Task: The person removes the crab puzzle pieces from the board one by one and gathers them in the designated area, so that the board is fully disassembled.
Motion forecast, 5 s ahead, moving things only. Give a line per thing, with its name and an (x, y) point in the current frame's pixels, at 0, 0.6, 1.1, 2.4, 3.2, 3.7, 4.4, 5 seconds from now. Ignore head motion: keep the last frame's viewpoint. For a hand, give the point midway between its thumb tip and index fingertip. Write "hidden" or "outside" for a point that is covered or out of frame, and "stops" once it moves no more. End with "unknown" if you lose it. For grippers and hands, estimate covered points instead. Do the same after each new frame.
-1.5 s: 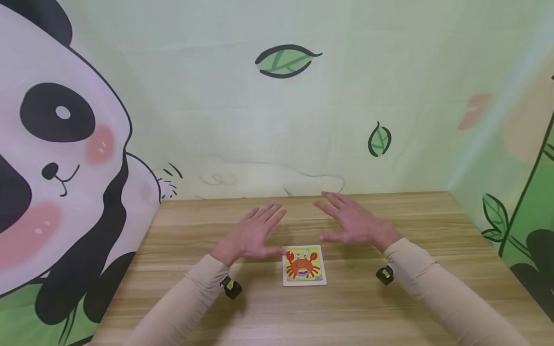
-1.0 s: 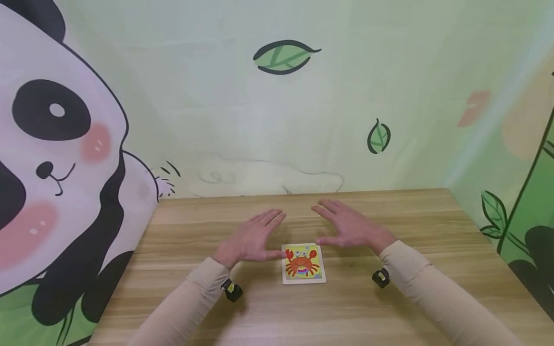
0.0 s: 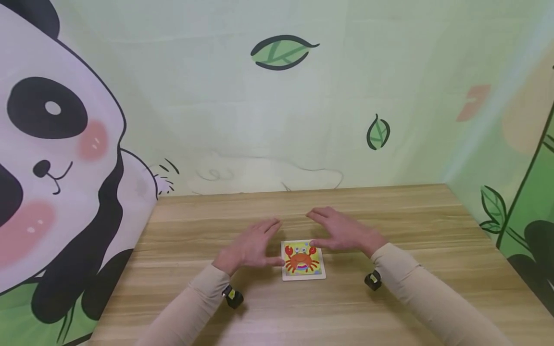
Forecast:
left hand: (280, 236) (277, 243) (277, 246) (280, 250) stops
right hand: (302, 224) (298, 228) (294, 233) (288, 239) (287, 239) stops

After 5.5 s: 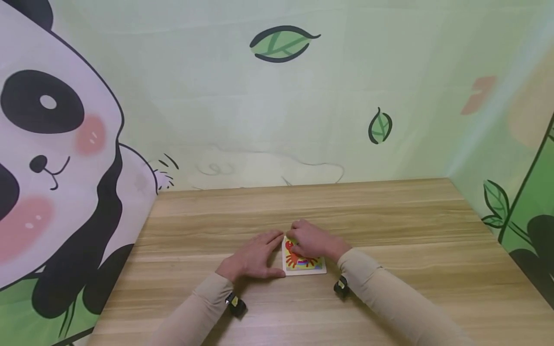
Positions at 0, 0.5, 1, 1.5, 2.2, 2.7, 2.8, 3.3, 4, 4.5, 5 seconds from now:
puzzle piece with red crab claw: (289, 245) (289, 244) (289, 245) (289, 245) (290, 244) (291, 244) (291, 243) (293, 242) (300, 238) (305, 236) (312, 231)
right hand: (285, 237) (285, 237) (285, 237) (285, 237) (284, 239) (285, 239) (285, 238) (284, 237) (291, 233) (297, 229) (304, 226)

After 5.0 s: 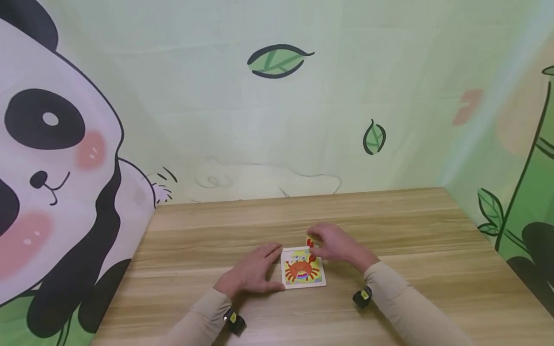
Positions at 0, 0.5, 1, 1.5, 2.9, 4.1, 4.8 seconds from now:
puzzle piece with red crab claw: (311, 242) (316, 240) (322, 240) (328, 242) (337, 247) (342, 248) (342, 248)
right hand: (302, 237) (309, 235) (313, 235) (319, 237) (328, 241) (333, 243) (333, 242)

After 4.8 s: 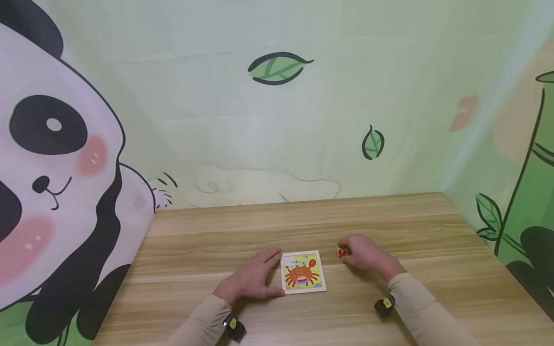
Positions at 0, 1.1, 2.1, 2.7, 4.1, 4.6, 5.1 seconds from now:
right hand: (333, 247) (333, 250) (334, 249) (334, 249) (325, 246) (314, 246) (306, 247)

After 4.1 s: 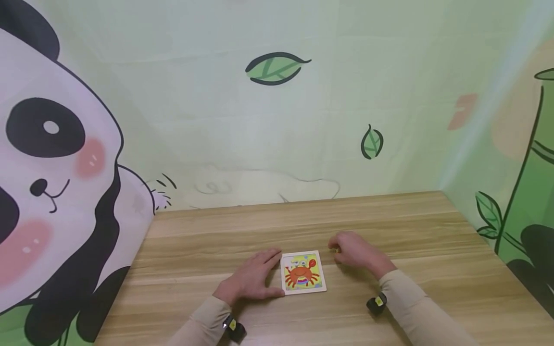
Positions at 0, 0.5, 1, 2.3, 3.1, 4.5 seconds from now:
right hand: (325, 246) (314, 246) (305, 248) (293, 253) stops

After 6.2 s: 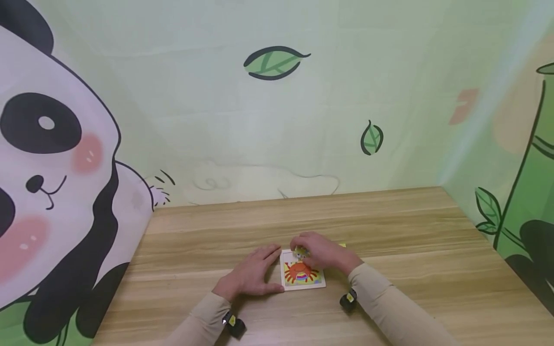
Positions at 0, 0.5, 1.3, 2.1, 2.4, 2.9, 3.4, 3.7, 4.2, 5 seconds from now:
puzzle piece with crab eyes: (300, 254) (301, 252) (301, 254) (301, 253) (301, 252) (306, 251) (311, 249) (315, 248) (321, 246) (330, 243)
right hand: (292, 248) (291, 247) (291, 248) (291, 246) (291, 246) (298, 244) (304, 243) (307, 241) (314, 240) (322, 237)

